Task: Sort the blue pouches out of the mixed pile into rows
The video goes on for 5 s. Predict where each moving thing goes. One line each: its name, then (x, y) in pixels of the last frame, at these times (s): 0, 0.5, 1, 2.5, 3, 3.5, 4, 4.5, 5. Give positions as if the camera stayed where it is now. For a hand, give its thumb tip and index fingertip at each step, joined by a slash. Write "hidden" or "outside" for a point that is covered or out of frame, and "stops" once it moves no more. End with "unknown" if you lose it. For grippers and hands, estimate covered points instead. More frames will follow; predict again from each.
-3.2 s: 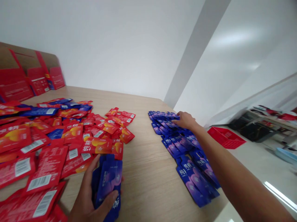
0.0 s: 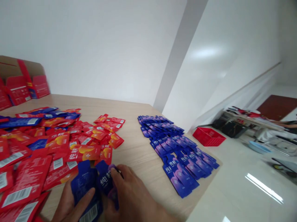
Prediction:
blue pouch: hidden hidden (92, 195) (194, 126) (189, 139) hidden hidden hidden hidden
blue pouch: (108, 183) (182, 134) (173, 133) hidden hidden hidden hidden hidden hidden
right hand: (109, 206)/(107, 172) (184, 138)/(182, 138) (171, 137)/(171, 133) (193, 134)/(193, 130) (188, 140)/(189, 140) (185, 136)/(188, 139) (107, 202)/(90, 192) unknown

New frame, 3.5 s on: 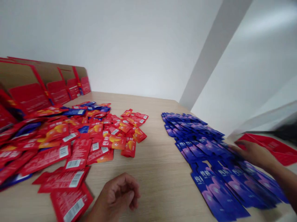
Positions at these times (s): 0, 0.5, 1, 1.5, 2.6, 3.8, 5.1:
small bunch of blue pouches: hidden hidden hidden hidden (94, 197) (73, 207) (103, 197)
left hand: (141, 190)/(138, 194) (108, 186)/(116, 187) outside (44, 129)/(33, 130) (15, 214)/(36, 203) (40, 213)/(54, 207) (29, 146)/(33, 137)
right hand: (225, 141)/(230, 146) (130, 191)/(116, 178) unknown

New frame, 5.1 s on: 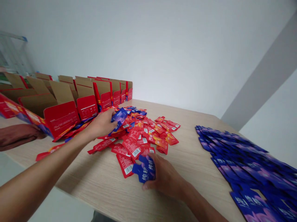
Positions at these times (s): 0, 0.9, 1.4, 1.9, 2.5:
small bunch of blue pouches: (145, 169) (144, 172) (144, 173) (144, 172) (159, 165)
small bunch of blue pouches: (119, 119) (134, 125) (136, 123) (133, 126) (140, 119)
left hand: (116, 123)/(116, 119) (139, 129)/(139, 126) (143, 124)/(142, 120) (141, 127)/(140, 123) (142, 122)/(141, 118)
right hand: (144, 190)/(146, 156) (141, 198)/(144, 163) (141, 198)/(144, 164) (142, 195)/(144, 164) (162, 169)/(160, 151)

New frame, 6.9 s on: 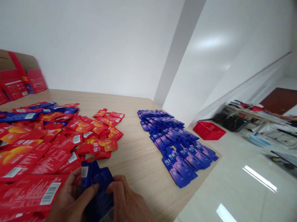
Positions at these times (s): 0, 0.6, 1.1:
small bunch of blue pouches: (102, 192) (112, 183) (119, 182)
small bunch of blue pouches: (88, 176) (87, 194) (90, 175)
left hand: (104, 185)/(89, 168) (94, 187)/(92, 170) (100, 175)/(88, 168)
right hand: (106, 215)/(106, 195) (120, 215)/(110, 181) (120, 184)/(121, 167)

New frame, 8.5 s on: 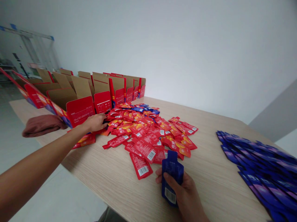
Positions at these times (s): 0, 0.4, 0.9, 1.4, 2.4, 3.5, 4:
left hand: (108, 124)/(107, 119) (109, 123)/(108, 119) (112, 121)/(110, 117) (110, 116)/(110, 114) (113, 122)/(112, 118) (113, 119)/(112, 115) (115, 119)/(115, 115)

